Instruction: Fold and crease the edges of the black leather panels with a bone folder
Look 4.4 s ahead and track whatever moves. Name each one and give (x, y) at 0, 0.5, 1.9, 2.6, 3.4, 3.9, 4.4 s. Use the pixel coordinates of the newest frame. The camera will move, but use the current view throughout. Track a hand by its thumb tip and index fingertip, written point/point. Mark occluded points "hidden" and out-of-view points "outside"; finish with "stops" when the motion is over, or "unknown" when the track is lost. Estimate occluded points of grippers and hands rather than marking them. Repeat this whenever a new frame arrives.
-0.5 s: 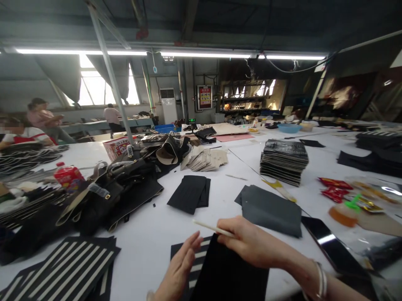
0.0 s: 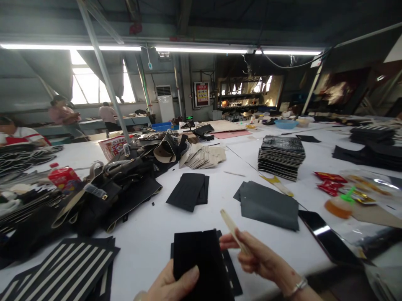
white bone folder: (234, 232) (240, 262) (230, 241) (229, 242) (227, 243) (229, 243) (231, 243)
plain dark lining sheet: (215, 277) (204, 282) (203, 266) (202, 268) (200, 252) stops
right hand: (236, 227)/(226, 240) (233, 279)/(241, 286) (227, 253)/(232, 260) (229, 254)/(232, 262) (231, 258)/(231, 262) unknown

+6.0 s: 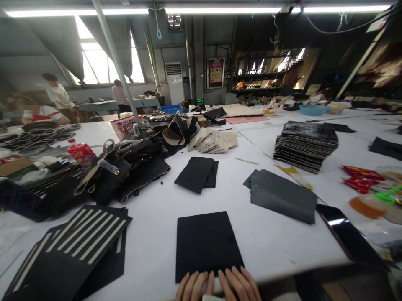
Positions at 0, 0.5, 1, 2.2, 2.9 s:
white bone folder: hidden (211, 287) (211, 280) (208, 246) (203, 231)
plain dark lining sheet: hidden (206, 244) (206, 243) (203, 236) (201, 237)

